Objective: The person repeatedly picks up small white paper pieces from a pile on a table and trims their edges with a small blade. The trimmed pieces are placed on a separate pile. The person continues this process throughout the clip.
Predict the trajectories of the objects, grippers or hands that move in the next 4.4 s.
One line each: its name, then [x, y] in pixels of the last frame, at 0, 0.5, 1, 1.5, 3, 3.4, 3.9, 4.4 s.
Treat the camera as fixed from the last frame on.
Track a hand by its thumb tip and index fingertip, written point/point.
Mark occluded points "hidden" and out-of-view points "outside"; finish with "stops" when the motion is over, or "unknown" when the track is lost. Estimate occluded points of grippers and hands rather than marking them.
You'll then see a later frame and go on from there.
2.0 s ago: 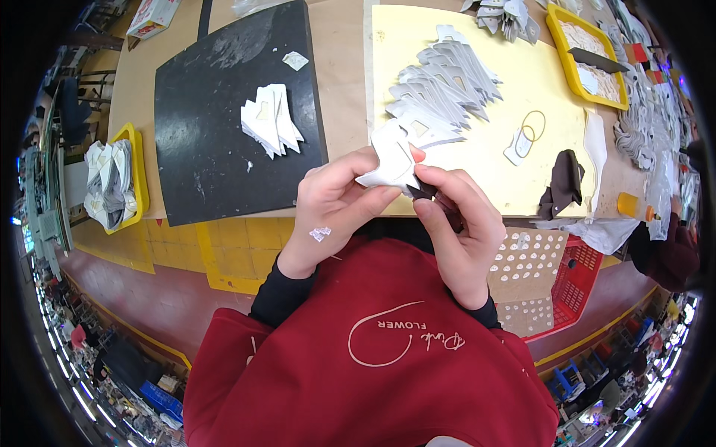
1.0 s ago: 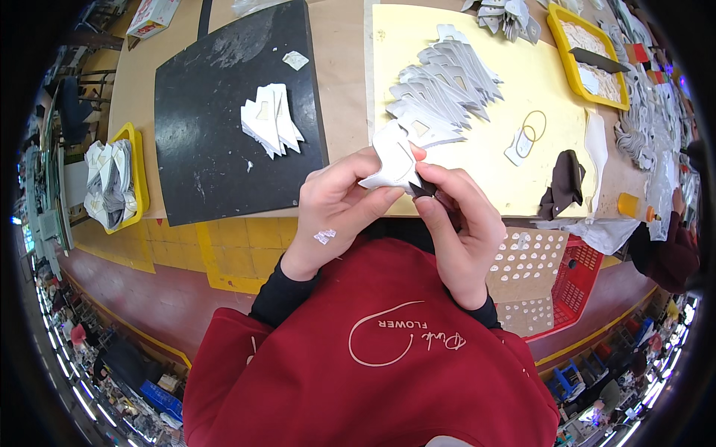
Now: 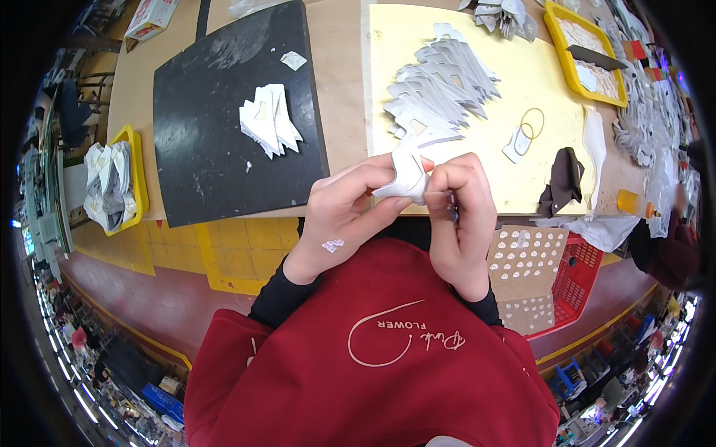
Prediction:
thread snips: [453, 209] [447, 217] [449, 226] [447, 225] [485, 189] [459, 183] [441, 202] [440, 201]
white cut-out piece: [407, 175] [396, 173] [400, 177] [402, 178] [433, 170] [398, 170] stops
left hand: [401, 200]/[403, 180] [389, 194]/[392, 184] [401, 195]/[400, 183] [398, 202]/[401, 186] [414, 199]/[406, 185] [387, 180]/[379, 174] [383, 181]/[382, 182] [384, 179]/[379, 184]
right hand: [425, 196]/[429, 186] [414, 194]/[420, 184] [418, 195]/[427, 187] [416, 195]/[427, 188] [442, 175]/[453, 150] [436, 174]/[440, 143] [410, 193]/[410, 175] [411, 194]/[410, 177]

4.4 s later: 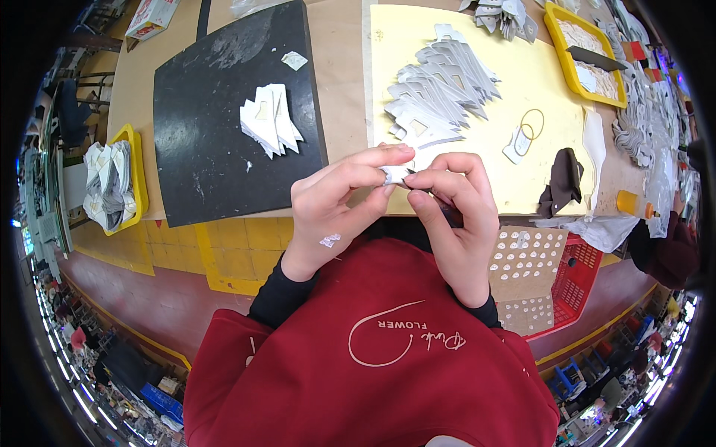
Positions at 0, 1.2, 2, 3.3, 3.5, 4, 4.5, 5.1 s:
thread snips: [441, 202] [445, 208] [444, 201] [431, 199] [434, 200] [481, 156] [448, 161] [445, 186]
white cut-out piece: [395, 174] [402, 178] [398, 174] [389, 175] [390, 173] [266, 116] [252, 136] [263, 122]
white cut-out piece: [421, 129] [421, 129] [421, 129] [421, 129] [421, 129] [421, 129] [405, 138] [399, 153]
left hand: [385, 180]/[380, 185] [388, 191]/[380, 192] [383, 182]/[383, 182] [379, 182]/[378, 182] [380, 183]/[377, 180] [274, 133]/[267, 127] [252, 157]/[249, 145] [262, 159]/[267, 133]
right hand: [412, 195]/[411, 178] [415, 203]/[415, 187] [415, 197]/[415, 172] [404, 199]/[399, 172] [408, 195]/[400, 174] [453, 148]/[466, 121] [431, 157]/[442, 135] [425, 179]/[421, 166]

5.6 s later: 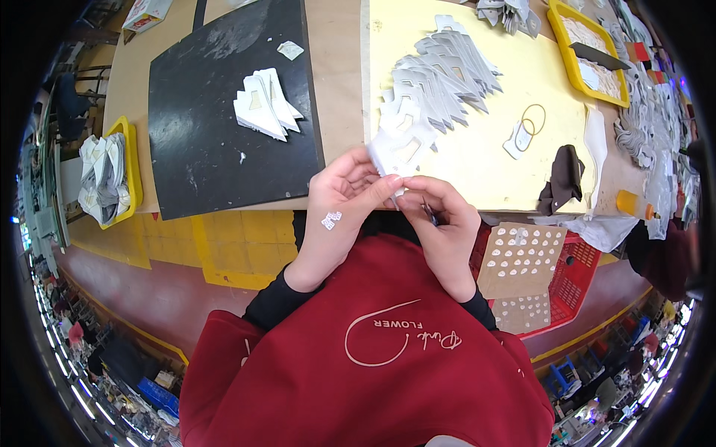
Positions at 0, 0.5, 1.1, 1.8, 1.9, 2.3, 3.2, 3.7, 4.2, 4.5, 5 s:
thread snips: [430, 212] [483, 171] [433, 190] [424, 201] [424, 201] [458, 168] [460, 193] [431, 208] [431, 191] [433, 199] [423, 190]
white cut-out piece: [395, 154] [420, 175] [370, 166] [377, 173] [377, 174] [265, 117] [256, 116] stops
white cut-out piece: hidden [397, 131] [397, 131] [397, 131] [397, 131] [397, 131] [410, 182] [393, 157] [387, 155] [385, 153] [389, 158]
left hand: [394, 174]/[394, 153] [407, 205]/[403, 195] [368, 176]/[368, 168] [382, 183]/[372, 176] [381, 185]/[371, 179] [274, 132]/[258, 130] [411, 214]/[402, 181] [393, 173]/[399, 153] [393, 177]/[398, 158] [391, 175]/[400, 151] [386, 176]/[392, 156]
right hand: [410, 201]/[416, 178] [443, 167]/[442, 154] [417, 188]/[412, 154] [408, 195]/[395, 174] [409, 196]/[396, 175] [448, 165]/[445, 147] [426, 191]/[424, 190] [423, 203]/[424, 161] [418, 197]/[421, 164] [415, 192]/[410, 172] [411, 194]/[420, 167]

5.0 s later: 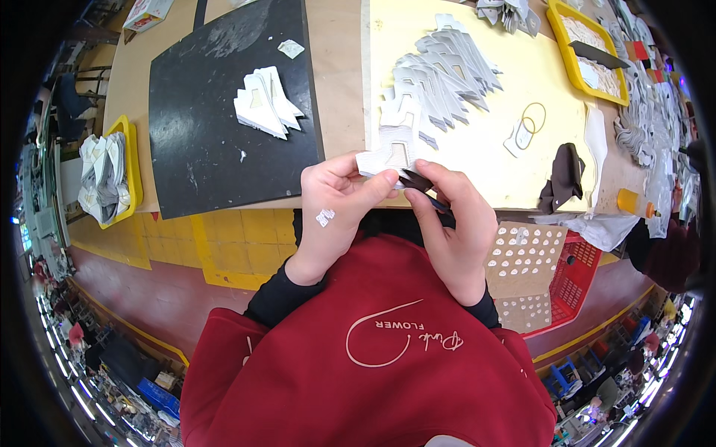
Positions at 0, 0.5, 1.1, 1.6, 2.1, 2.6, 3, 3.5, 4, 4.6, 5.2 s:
thread snips: [425, 188] [444, 204] [432, 191] [431, 197] [428, 188] [428, 192] [421, 184] [431, 196] [398, 212] [448, 190] [430, 179]
white cut-out piece: [392, 155] [330, 125] [387, 152] [386, 156] [390, 160] [387, 159] [386, 157] [385, 141] [303, 106] [281, 108] [281, 108]
white cut-out piece: [403, 116] [403, 116] [403, 116] [403, 116] [403, 116] [403, 116] [403, 116] [403, 116] [403, 116] [399, 128] [404, 154]
left hand: [389, 173]/[394, 154] [340, 143]/[345, 128] [385, 179]/[399, 146] [398, 189]/[396, 156] [402, 189]/[400, 154] [400, 187]/[397, 156] [398, 182]/[398, 155] [384, 161]/[384, 142] [292, 121]/[286, 126] [399, 140]/[385, 114] [384, 160]/[388, 151]
right hand: [414, 192]/[423, 165] [423, 203]/[430, 178] [417, 201]/[420, 164] [419, 197]/[413, 173] [420, 195]/[416, 171] [419, 193]/[414, 168] [421, 196]/[411, 169] [432, 183]/[416, 153] [384, 224]/[355, 193] [435, 193]/[436, 161] [423, 182]/[424, 156]

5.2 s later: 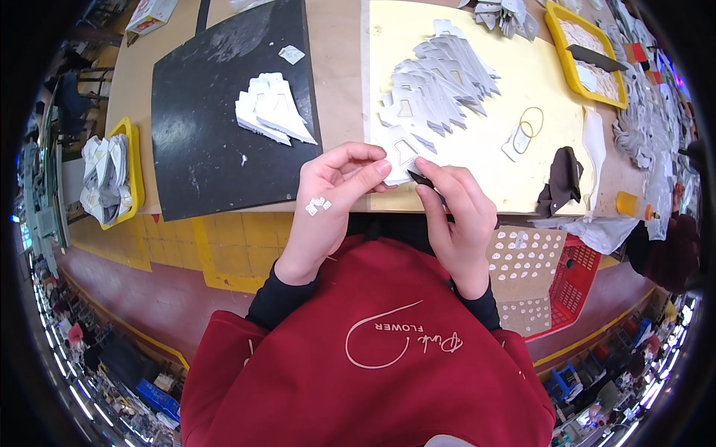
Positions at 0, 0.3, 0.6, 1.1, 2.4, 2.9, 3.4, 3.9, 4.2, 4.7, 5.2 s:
thread snips: [427, 183] [420, 181] [413, 182] hidden [433, 194] [423, 189] [425, 183] [420, 180] [430, 197] [391, 218] [459, 193]
white cut-out piece: [399, 159] [394, 163] [395, 167] [392, 166] [395, 163] [398, 170] [393, 163] [393, 164] [390, 159] [371, 137] [271, 105]
left hand: [381, 165]/[386, 156] [377, 164]/[382, 157] [379, 169]/[383, 160] [379, 172]/[383, 162] [400, 185]/[395, 160] [405, 190]/[395, 159] [400, 183]/[390, 157] [399, 184]/[388, 157] [391, 178]/[381, 158] [368, 150]/[361, 133] [247, 108]/[235, 89]
right hand: [421, 186]/[422, 161] [420, 184]/[417, 160] [418, 187]/[414, 165] [420, 192]/[408, 173] [422, 194]/[421, 174] [418, 195]/[420, 173] [425, 192]/[418, 168] [419, 189]/[419, 161] [427, 187]/[413, 165] [390, 235]/[362, 213] [435, 197]/[444, 163]

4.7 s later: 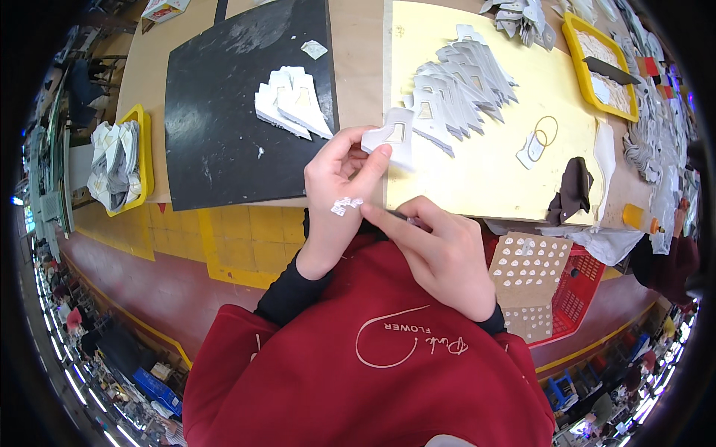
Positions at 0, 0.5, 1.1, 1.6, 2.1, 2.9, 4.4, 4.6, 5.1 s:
thread snips: [407, 219] [476, 198] [488, 196] [454, 193] [448, 193] [443, 204] [443, 199] [448, 200] hidden
white cut-out piece: [394, 137] [293, 98] stops
white cut-out piece: [426, 116] [426, 116] [425, 142] [416, 164] [400, 154] [402, 166] [402, 157] [399, 153] [341, 111]
left hand: [388, 149]/[382, 132] [267, 101]/[255, 80] [413, 154]/[400, 143] [423, 189]/[435, 159] [413, 182]/[411, 155] [417, 190]/[406, 162] [416, 180]/[414, 149] [414, 178]/[417, 151] [338, 122]/[334, 112]
right hand: [405, 236]/[379, 213] [452, 200]/[462, 167] [462, 189]/[474, 164] [439, 184]/[433, 193] [433, 197]/[436, 160] [433, 206]/[429, 179] [444, 185]/[425, 164] [455, 186]/[436, 170] [397, 244]/[368, 216]

